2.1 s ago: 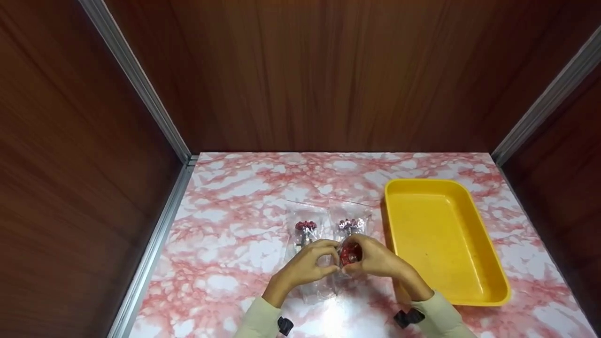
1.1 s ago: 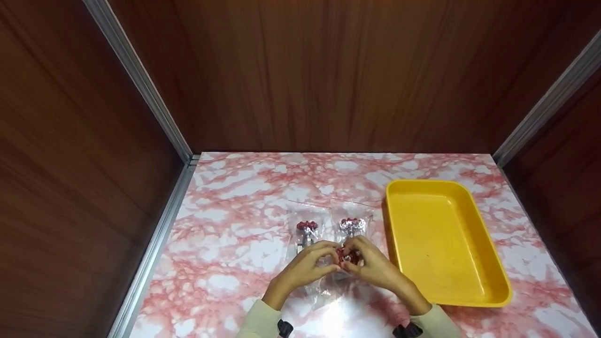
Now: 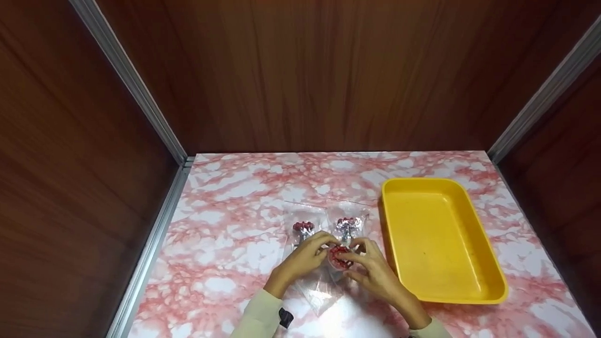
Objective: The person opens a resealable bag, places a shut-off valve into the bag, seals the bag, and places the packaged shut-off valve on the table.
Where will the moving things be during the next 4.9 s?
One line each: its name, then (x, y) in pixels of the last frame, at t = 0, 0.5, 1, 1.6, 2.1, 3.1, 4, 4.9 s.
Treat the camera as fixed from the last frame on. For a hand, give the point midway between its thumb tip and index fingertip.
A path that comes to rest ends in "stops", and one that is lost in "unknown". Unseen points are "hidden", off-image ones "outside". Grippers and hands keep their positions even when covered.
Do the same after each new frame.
clear resealable plastic bag: (326, 281) (325, 283) (324, 283) (326, 279) (334, 270) (343, 258) (342, 255) (338, 256)
left hand: (340, 243) (332, 246) (329, 245) (323, 240) (323, 235) (327, 231) stops
right hand: (345, 261) (346, 259) (350, 261) (357, 256) (364, 243) (373, 234) (371, 230) (334, 235)

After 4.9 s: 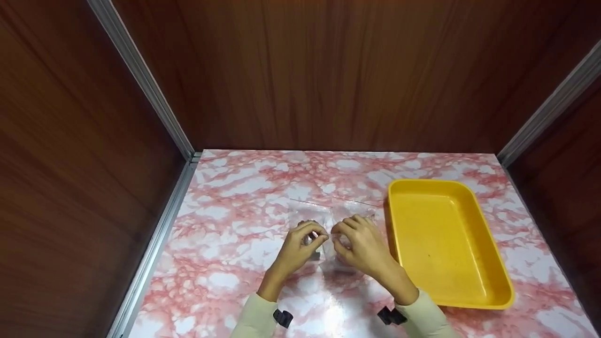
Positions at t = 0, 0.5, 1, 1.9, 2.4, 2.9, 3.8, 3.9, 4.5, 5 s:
right hand: (339, 234) (338, 234) (345, 234) (353, 234) (357, 233) (361, 234) (365, 234) (366, 235) (373, 236) (378, 236)

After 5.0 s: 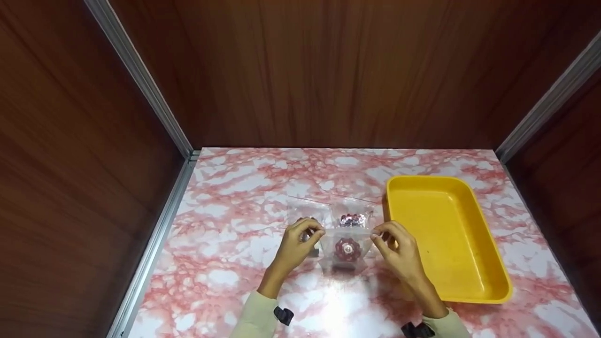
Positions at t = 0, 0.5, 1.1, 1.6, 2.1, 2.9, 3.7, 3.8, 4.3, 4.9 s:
metal shut-off valve with red handwheel: (347, 254) (347, 254) (346, 253) (347, 253) (346, 255) (346, 253) (338, 254) (336, 254) (325, 251) (311, 251)
clear resealable plastic bag: (346, 252) (346, 251) (346, 250) (346, 251) (345, 252) (346, 249) (339, 248) (337, 248) (327, 243) (312, 241)
left hand: (329, 228) (329, 228) (328, 228) (328, 228) (340, 248) (342, 250) (335, 249) (333, 248) (321, 240) (307, 237)
right hand: (377, 232) (378, 231) (368, 236) (354, 246) (355, 247) (358, 249) (353, 250) (350, 248) (336, 245) (321, 243)

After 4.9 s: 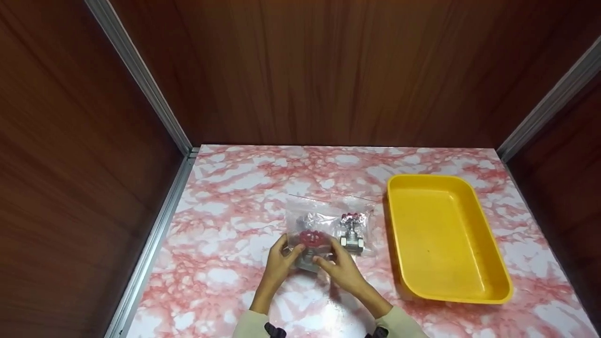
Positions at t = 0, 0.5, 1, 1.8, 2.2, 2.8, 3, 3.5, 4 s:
metal shut-off valve with red handwheel: (311, 250) (296, 245) (283, 241) (271, 234) stops
clear resealable plastic bag: (312, 240) (297, 237) (284, 231) (271, 224) stops
left hand: (307, 236) (293, 231) (279, 225) (267, 216) stops
right hand: (322, 242) (309, 237) (298, 232) (285, 224) stops

